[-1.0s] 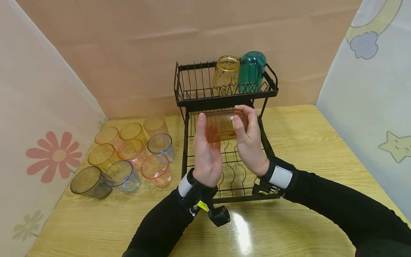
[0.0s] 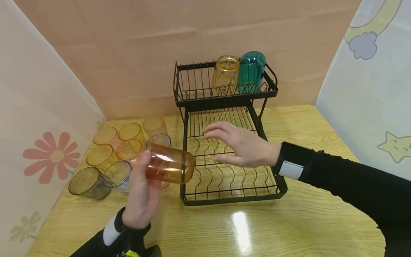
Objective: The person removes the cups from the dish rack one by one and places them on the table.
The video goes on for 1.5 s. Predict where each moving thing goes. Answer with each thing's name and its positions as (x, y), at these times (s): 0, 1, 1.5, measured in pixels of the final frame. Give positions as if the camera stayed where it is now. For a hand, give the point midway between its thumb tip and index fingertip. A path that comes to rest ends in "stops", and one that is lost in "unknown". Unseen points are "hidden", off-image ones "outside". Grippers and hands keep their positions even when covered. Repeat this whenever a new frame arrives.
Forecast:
tall amber-brown cup: (170, 165) (92, 210) (82, 212)
left hand: (155, 151) (81, 202) (77, 202)
right hand: (212, 149) (234, 123) (236, 111)

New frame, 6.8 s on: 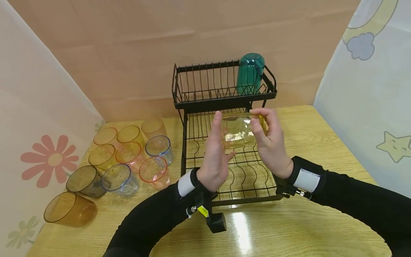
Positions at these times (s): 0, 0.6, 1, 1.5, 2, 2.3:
yellow faceted cup: (243, 130) (235, 142) (213, 153) (172, 194) (134, 205) (125, 204)
left hand: (222, 114) (228, 130) (207, 139) (169, 178) (139, 194) (132, 195)
right hand: (256, 115) (245, 137) (237, 160) (246, 153) (259, 135) (268, 123)

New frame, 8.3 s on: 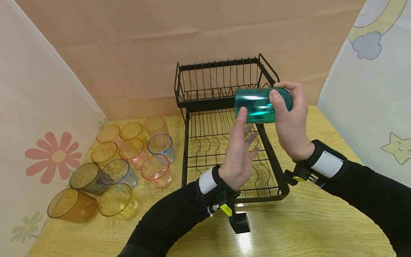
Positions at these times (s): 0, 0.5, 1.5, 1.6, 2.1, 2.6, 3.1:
tall teal cup: (263, 105) (249, 133) (186, 178) (178, 183) (152, 196) (155, 195) (155, 192)
left hand: (247, 113) (235, 122) (181, 163) (173, 167) (156, 188) (160, 192) (159, 189)
right hand: (279, 88) (263, 122) (250, 147) (250, 150) (258, 154) (259, 153) (248, 151)

